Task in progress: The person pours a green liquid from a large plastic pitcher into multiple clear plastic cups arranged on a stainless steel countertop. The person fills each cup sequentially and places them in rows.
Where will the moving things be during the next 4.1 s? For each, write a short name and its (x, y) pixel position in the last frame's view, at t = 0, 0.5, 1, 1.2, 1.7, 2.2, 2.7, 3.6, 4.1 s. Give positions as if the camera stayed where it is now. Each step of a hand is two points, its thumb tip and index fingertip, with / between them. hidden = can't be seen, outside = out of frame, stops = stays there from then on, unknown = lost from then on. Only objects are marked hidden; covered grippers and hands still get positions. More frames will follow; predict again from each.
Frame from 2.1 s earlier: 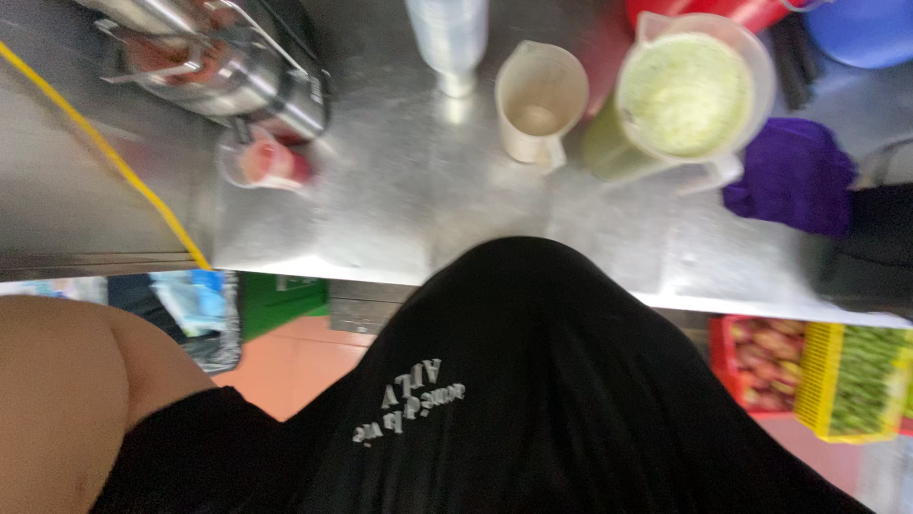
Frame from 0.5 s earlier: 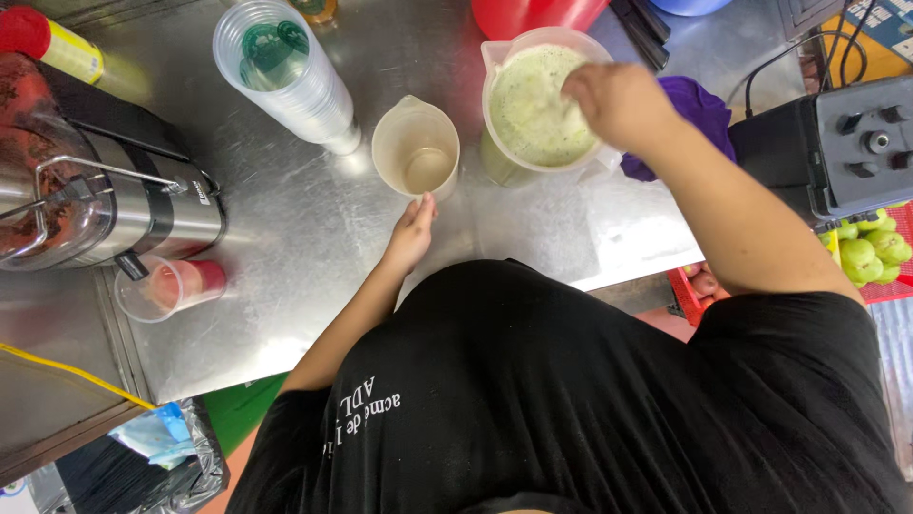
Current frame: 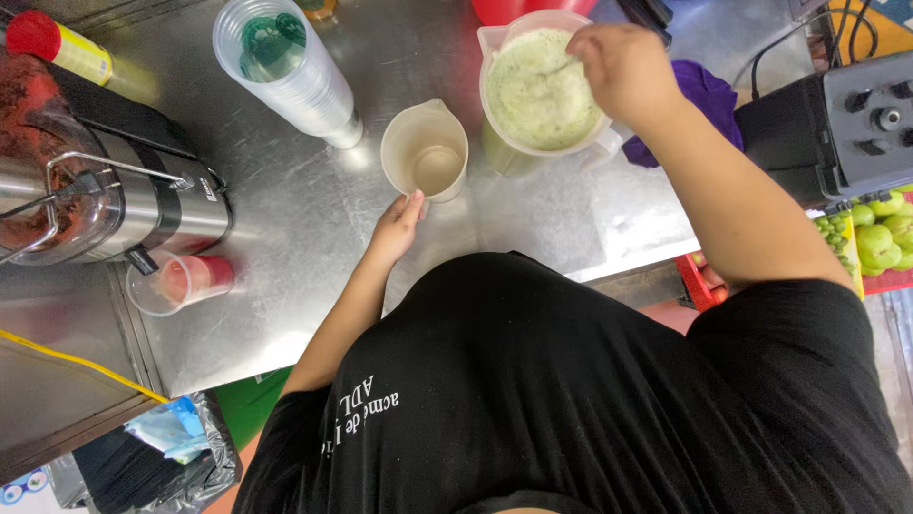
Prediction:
large clear plastic pitcher: (542, 91) (542, 91) (542, 91) (542, 91) (542, 91) (556, 91) (554, 85) (531, 79) (528, 79)
small plastic measuring jug: (425, 151) (425, 151) (425, 151) (425, 151) (429, 139) (432, 103) (421, 82) (400, 88) (396, 87)
long metal stirring spoon: (559, 69) (570, 61) (558, 82) (573, 88) (604, 102) hidden hidden (588, 56) (584, 58)
left hand: (417, 195)/(419, 219) (410, 188)/(409, 212) (416, 187)/(414, 210) (418, 189)/(416, 211) (415, 174)/(416, 179) (420, 138)/(411, 129) (432, 113)/(419, 112) (421, 120)/(414, 122) (430, 116)/(415, 125)
right hand: (579, 47)/(575, 56) (613, 41)/(601, 46) (584, 58)/(567, 58) (567, 92)/(566, 97) (628, 81)/(627, 64) (616, 95)/(608, 98) (622, 63)/(615, 63) (591, 42)/(590, 41) (587, 42)/(587, 44)

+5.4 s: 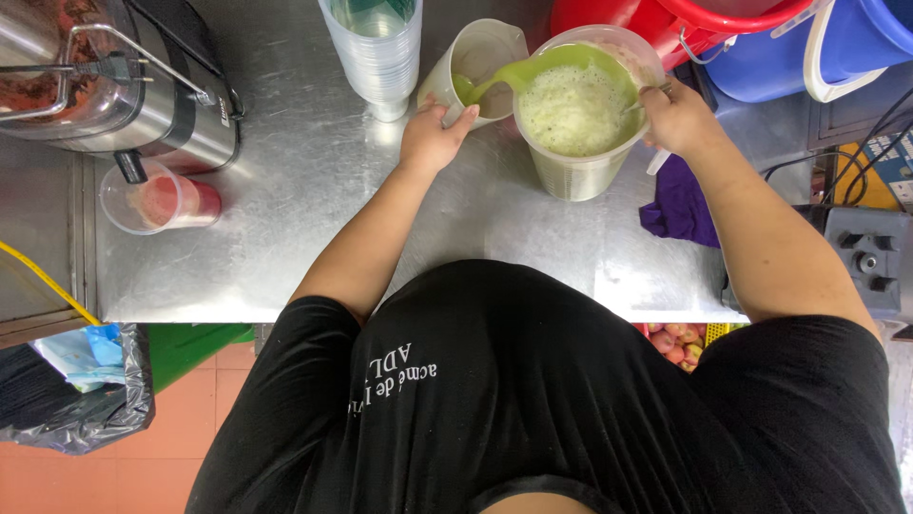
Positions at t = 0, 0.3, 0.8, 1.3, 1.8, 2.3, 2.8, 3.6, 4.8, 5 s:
large clear plastic pitcher: (588, 107) (589, 109) (586, 108) (584, 110) (600, 102) (602, 96) (597, 93) (601, 93) stops
small plastic measuring jug: (475, 74) (477, 77) (477, 75) (465, 77) (471, 80) (474, 88) (476, 92) (485, 95) stops
long metal stirring spoon: (636, 104) (639, 106) (639, 107) (630, 110) (650, 98) (643, 97) (641, 97) (647, 88) stops
left hand: (473, 110)/(457, 107) (477, 114)/(456, 112) (475, 110)/(460, 103) (472, 109)/(458, 114) (480, 112)/(464, 123) (480, 116)/(474, 118) (481, 130)/(476, 131) (485, 135)/(476, 138) (486, 136)/(478, 134) (487, 135)/(479, 129)
right hand: (646, 90)/(639, 92) (649, 93)/(645, 90) (649, 96)/(641, 90) (649, 90)/(642, 91) (670, 73)/(664, 80) (677, 56)/(677, 80) (675, 57)/(678, 75) (674, 55)/(680, 69) (663, 46)/(676, 47) (663, 47)/(673, 49)

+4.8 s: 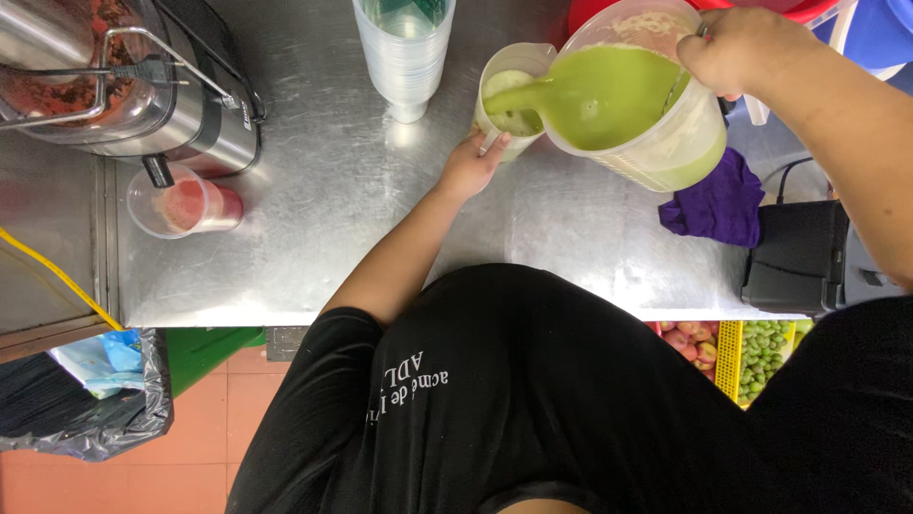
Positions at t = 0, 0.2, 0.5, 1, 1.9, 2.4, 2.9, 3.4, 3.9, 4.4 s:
large clear plastic pitcher: (636, 94) (640, 95) (645, 92) (660, 88) (706, 119) (742, 127) (797, 111) stops
small plastic measuring jug: (514, 97) (514, 97) (516, 97) (520, 95) (573, 93) (593, 111) (706, 101) stops
long metal stirring spoon: (675, 87) (676, 86) (680, 85) (693, 75) (713, 144) (750, 137) (824, 106) stops
stack of clear plastic cups: (405, 50) (405, 50) (405, 50) (405, 50) (405, 50) (405, 50) (405, 50) (405, 50) (405, 50) (438, 13)
left hand: (506, 136)/(496, 134) (507, 134)/(497, 128) (506, 135)/(498, 126) (508, 135)/(501, 128) (544, 137)/(530, 138) (592, 180)/(577, 156) outside outside outside (454, 37)/outside
right hand: (691, 44)/(702, 46) (691, 45)/(700, 48) (688, 44)/(702, 50) (690, 42)/(705, 49) (734, 117)/(720, 109) (759, 116)/(754, 94) (726, 227)/(726, 222) (649, 241)/(644, 233) (549, 137)/(541, 114) (428, 43)/(438, 40)

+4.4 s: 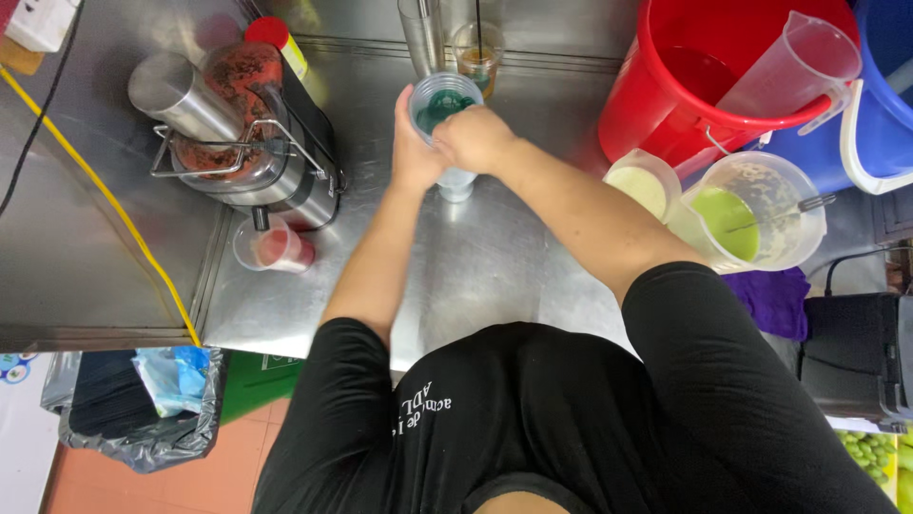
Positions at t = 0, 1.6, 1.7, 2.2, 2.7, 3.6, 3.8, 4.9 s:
small plastic measuring jug: (639, 186) (639, 186) (639, 186) (639, 186) (599, 207) (595, 236) (610, 227) (588, 225)
stack of clear plastic cups: (449, 131) (435, 157) stops
clear plastic cup with green logo: (445, 106) hidden (503, 132) (470, 243) (439, 239) (476, 246) (499, 245) (491, 242)
left hand: (464, 147)/(408, 91) (445, 160)/(366, 106) (435, 194)/(383, 156) (437, 248)/(435, 254) (403, 225)/(394, 240) (460, 219)/(446, 227) (486, 215)/(469, 224) (483, 205)/(457, 219)

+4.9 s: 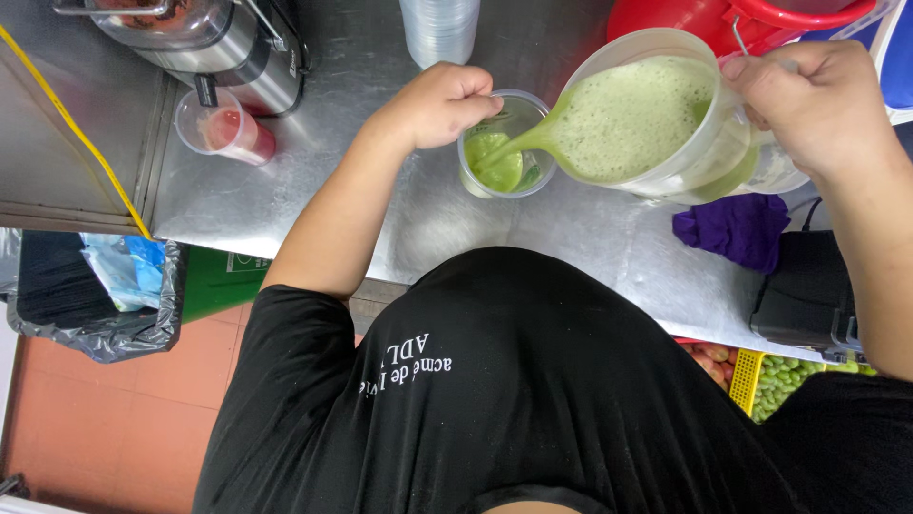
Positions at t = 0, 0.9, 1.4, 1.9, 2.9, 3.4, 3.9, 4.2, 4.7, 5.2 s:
small plastic measuring jug: (649, 119) (657, 113) (652, 114) (651, 117) (609, 177) (618, 194) (647, 220) (672, 222) (699, 197) (711, 194)
stack of clear plastic cups: (441, 29) (441, 29) (441, 29) (441, 29) (441, 29) (441, 29) (502, 19) (584, 35) (590, 34) (581, 24)
clear plastic cup with green logo: (506, 146) (504, 139) (504, 139) (503, 140) (373, 127) (342, 110) stops
clear plastic cup with green logo: hidden hidden hidden hidden hidden hidden hidden hidden (602, 2) (563, 17)
left hand: (500, 101)/(467, 117) (493, 97)/(473, 116) (492, 98)/(472, 118) (493, 96)/(472, 118) (342, 111)/(349, 118) (354, 91)/(325, 97) outside/(480, 1) outside outside outside
right hand: (734, 68)/(758, 119) (724, 64)/(745, 120) (721, 63)/(742, 117) (709, 66)/(732, 115) (695, 180)/(685, 182) (689, 201)/(681, 209) (692, 243)/(682, 262) (701, 251)/(691, 268) (719, 242)/(702, 250) (737, 239)/(718, 248)

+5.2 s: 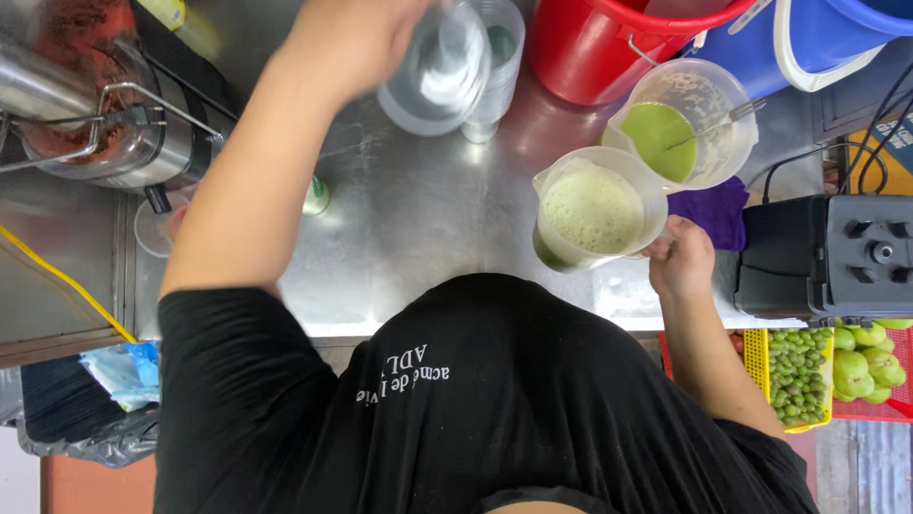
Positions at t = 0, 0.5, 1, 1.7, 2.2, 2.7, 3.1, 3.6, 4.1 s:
small plastic measuring jug: (596, 208) (570, 199) (541, 186) (516, 157) (518, 140) (522, 131) (519, 124) (510, 122) (502, 122)
clear plastic cup with green logo: (435, 69) (424, 204) (421, 174) (407, 178) (404, 175) (405, 173) (402, 174) stops
left hand: (402, 51)/(418, 40) (412, 184)/(419, 157) (405, 187)/(383, 157) (373, 175)/(384, 137) (366, 176)/(382, 138) (369, 172)/(379, 138) (363, 174)/(375, 139) (358, 177)/(367, 141) (355, 181)/(363, 145)
right hand: (676, 224)/(661, 237) (646, 201)/(633, 207) (617, 184)/(607, 181) (562, 124)/(582, 141) (554, 103)/(578, 119) (548, 99)/(574, 109) (546, 95)/(580, 109) (535, 93)/(569, 102) (526, 94)/(565, 101)

